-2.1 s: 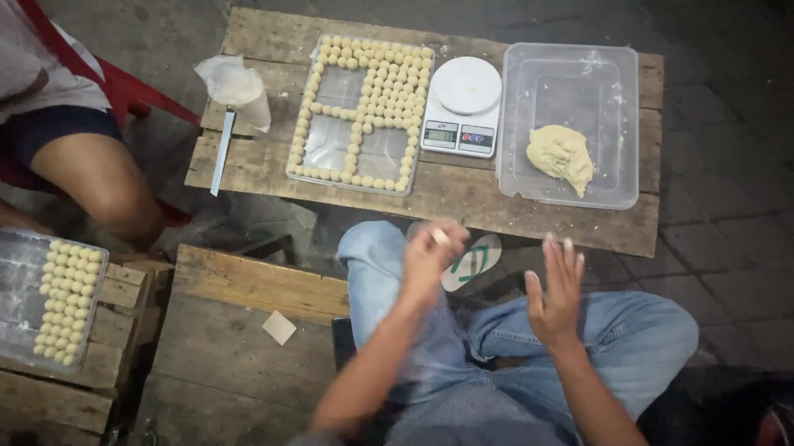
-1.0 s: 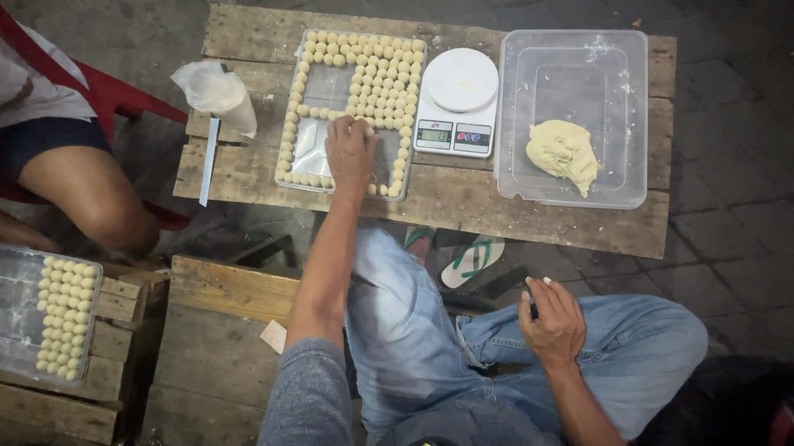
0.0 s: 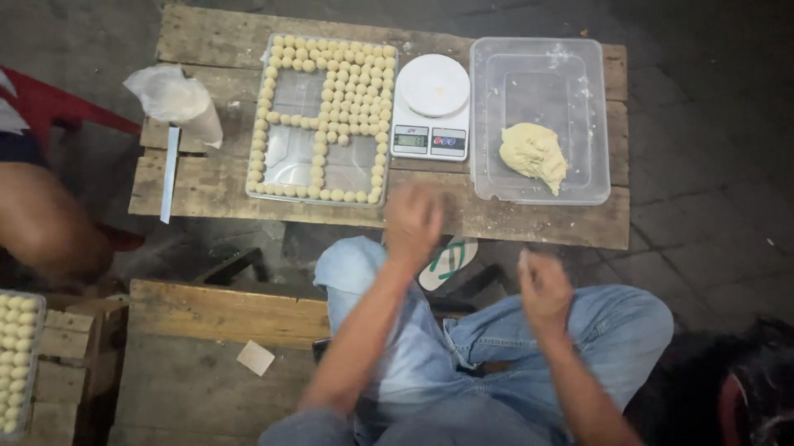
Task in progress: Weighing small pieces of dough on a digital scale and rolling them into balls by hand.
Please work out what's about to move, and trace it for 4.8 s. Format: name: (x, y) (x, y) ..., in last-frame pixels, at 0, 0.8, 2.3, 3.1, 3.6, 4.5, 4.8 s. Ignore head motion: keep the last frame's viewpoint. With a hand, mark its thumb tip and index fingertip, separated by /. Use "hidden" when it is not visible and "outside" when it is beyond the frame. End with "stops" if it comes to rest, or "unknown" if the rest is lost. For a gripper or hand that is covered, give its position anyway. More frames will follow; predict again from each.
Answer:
small dough ball: hidden hidden hidden (568, 204) (503, 224) (459, 126) (445, 94)
left hand: (442, 201)/(438, 190) (497, 239)/(497, 207) (499, 237)/(496, 206) (499, 236)/(496, 205) (498, 228)/(497, 219) (447, 101)/(446, 87) (449, 110)/(437, 63)
right hand: (526, 264)/(525, 259) (552, 186)/(568, 173) (557, 196)/(558, 184) (565, 212)/(571, 194) (511, 222)/(513, 219) (511, 302)/(509, 288) (513, 302)/(511, 287)

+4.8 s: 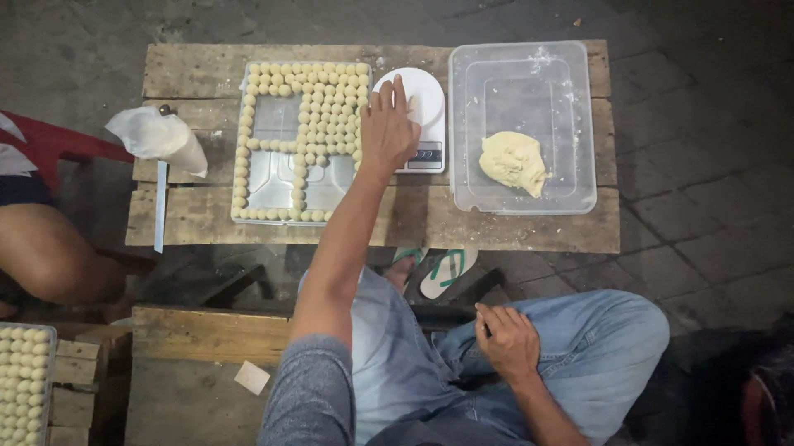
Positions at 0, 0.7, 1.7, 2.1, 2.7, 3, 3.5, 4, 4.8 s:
small dough ball: (411, 104) (400, 109) (400, 109) (400, 109) (400, 109) (400, 109) (400, 109) (400, 109) (413, 122)
tiny pinch of dough: hidden hidden hidden (531, 193) (526, 207) (482, 224) (432, 238) (433, 145) hidden
left hand: (411, 123)/(394, 77) (447, 277)/(445, 264) (442, 282)/(447, 270) (444, 283)/(448, 273) (441, 284)/(446, 276) (447, 269)/(445, 258) (423, 244)/(426, 237) (411, 235)/(408, 216) (394, 224)/(397, 219)
right hand: (483, 317)/(480, 303) (502, 258)/(507, 265) (517, 202)/(532, 193) (527, 198)/(537, 191) (528, 206)/(535, 200) (489, 228)/(489, 222) (441, 241)/(449, 235) (436, 146)/(440, 139) (415, 123)/(423, 125)

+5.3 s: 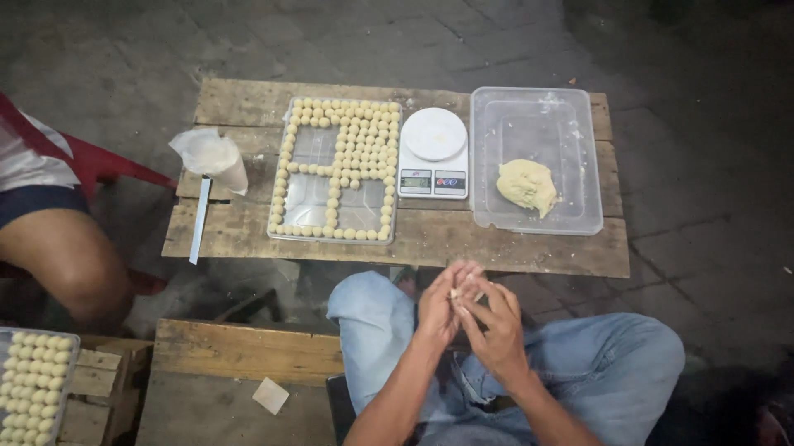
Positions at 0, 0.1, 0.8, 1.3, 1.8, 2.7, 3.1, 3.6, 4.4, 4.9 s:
small dough ball: (455, 294) hidden hidden hidden (483, 333) (359, 181) (351, 177) (355, 177) stops
left hand: (449, 274)/(461, 263) (452, 283)/(478, 293) (470, 323)/(495, 316) (444, 292)/(476, 262) (471, 309)/(491, 307) (359, 187)/(358, 177) (348, 182)/(348, 168) (356, 185)/(356, 174) (521, 237)/(522, 220) (518, 227)/(516, 227)
right hand: (461, 313)/(459, 297) (466, 315)/(466, 287) (483, 356)/(484, 303) (452, 386)/(438, 334) (484, 301)/(489, 251) (502, 326)/(503, 303) (503, 326)/(502, 303) (500, 325)/(500, 306) (531, 204)/(547, 196) (537, 214)/(538, 203)

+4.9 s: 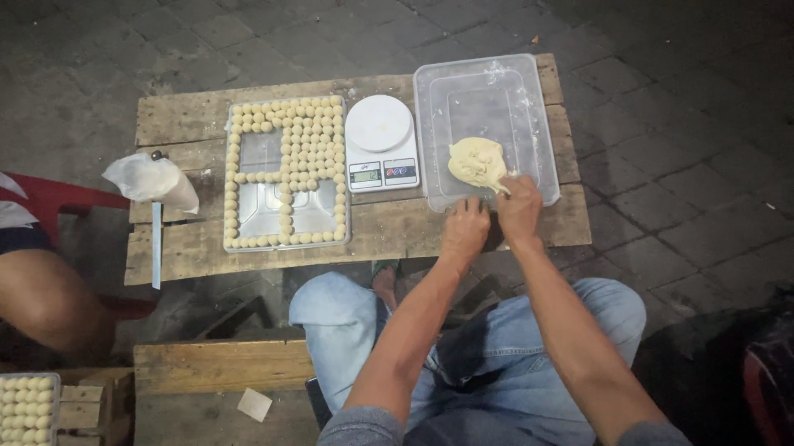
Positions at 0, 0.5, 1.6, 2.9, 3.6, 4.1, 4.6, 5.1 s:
small dough ball: hidden (509, 208) (461, 263) (381, 132) (376, 124) (467, 297) hidden hidden
left hand: (480, 211)/(478, 211) (475, 210)/(474, 209) (463, 271)/(460, 259) (380, 153)/(372, 127) (388, 138)/(384, 135) (464, 307)/(465, 291) (455, 305)/(464, 284) (443, 313)/(473, 297)
right hand: (500, 195)/(499, 183) (507, 214)/(503, 202) (494, 289)/(496, 276) (488, 305)/(491, 305) (488, 305)/(489, 303) (478, 307)/(477, 286) (459, 334)/(456, 317) (439, 365)/(426, 312)

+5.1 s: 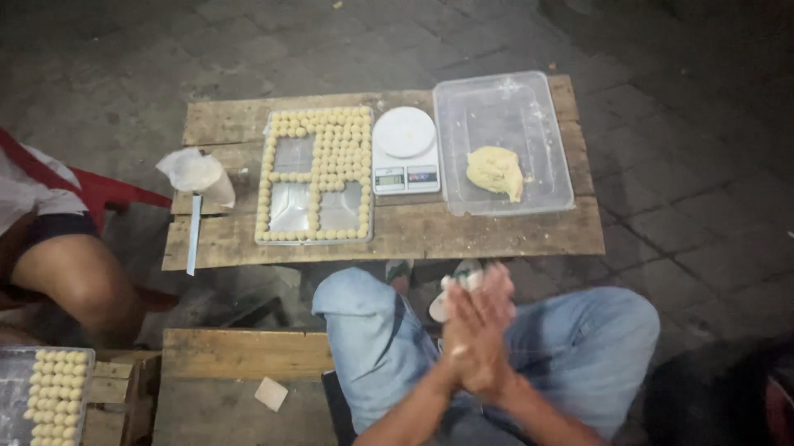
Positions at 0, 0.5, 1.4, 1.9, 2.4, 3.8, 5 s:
small dough ball: hidden hidden hidden (413, 276) (342, 192) (349, 191) (349, 191)
left hand: (460, 304)/(489, 292) (450, 312)/(471, 292) (464, 338)/(472, 327) (417, 281)/(413, 265) (341, 200)/(334, 188) (499, 225)/(501, 208) (502, 215)/(511, 187)
right hand: (456, 344)/(446, 296) (453, 342)/(450, 291) (440, 336)/(438, 285) (512, 318)/(524, 289) (491, 321)/(494, 297) (517, 203)/(533, 190) (516, 207)/(525, 198)

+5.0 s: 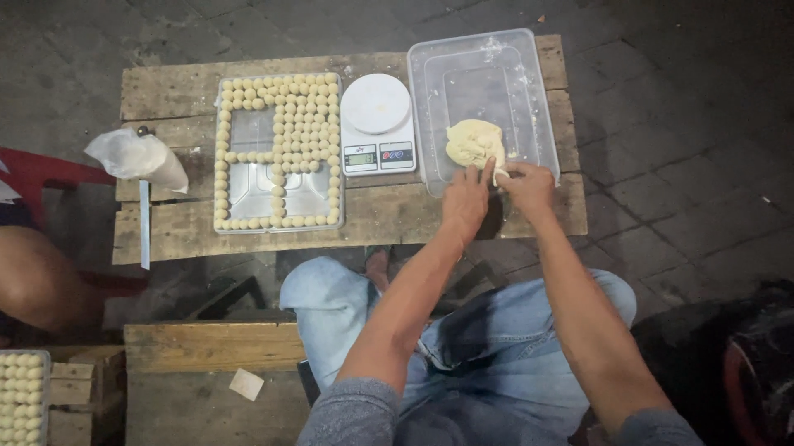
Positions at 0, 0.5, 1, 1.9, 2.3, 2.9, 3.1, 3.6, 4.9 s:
small piece of dough: (501, 176) (508, 197) (487, 228) (378, 114) (374, 112) (374, 112) (369, 112) (412, 171) hidden
left hand: (481, 188)/(491, 157) (481, 211)/(474, 189) (485, 230)/(483, 226) (369, 119)/(354, 95) (435, 291)/(436, 280) (435, 274)/(428, 275) (433, 272)/(427, 275) (415, 266)/(421, 266) (425, 325)/(478, 321)
right hand: (496, 179)/(506, 169) (511, 198)/(517, 189) (494, 243)/(492, 226) (466, 298)/(462, 283) (460, 295)/(456, 281) (368, 139)/(378, 126) (357, 121)/(370, 109) (409, 179)/(418, 176) (432, 351)/(425, 300)

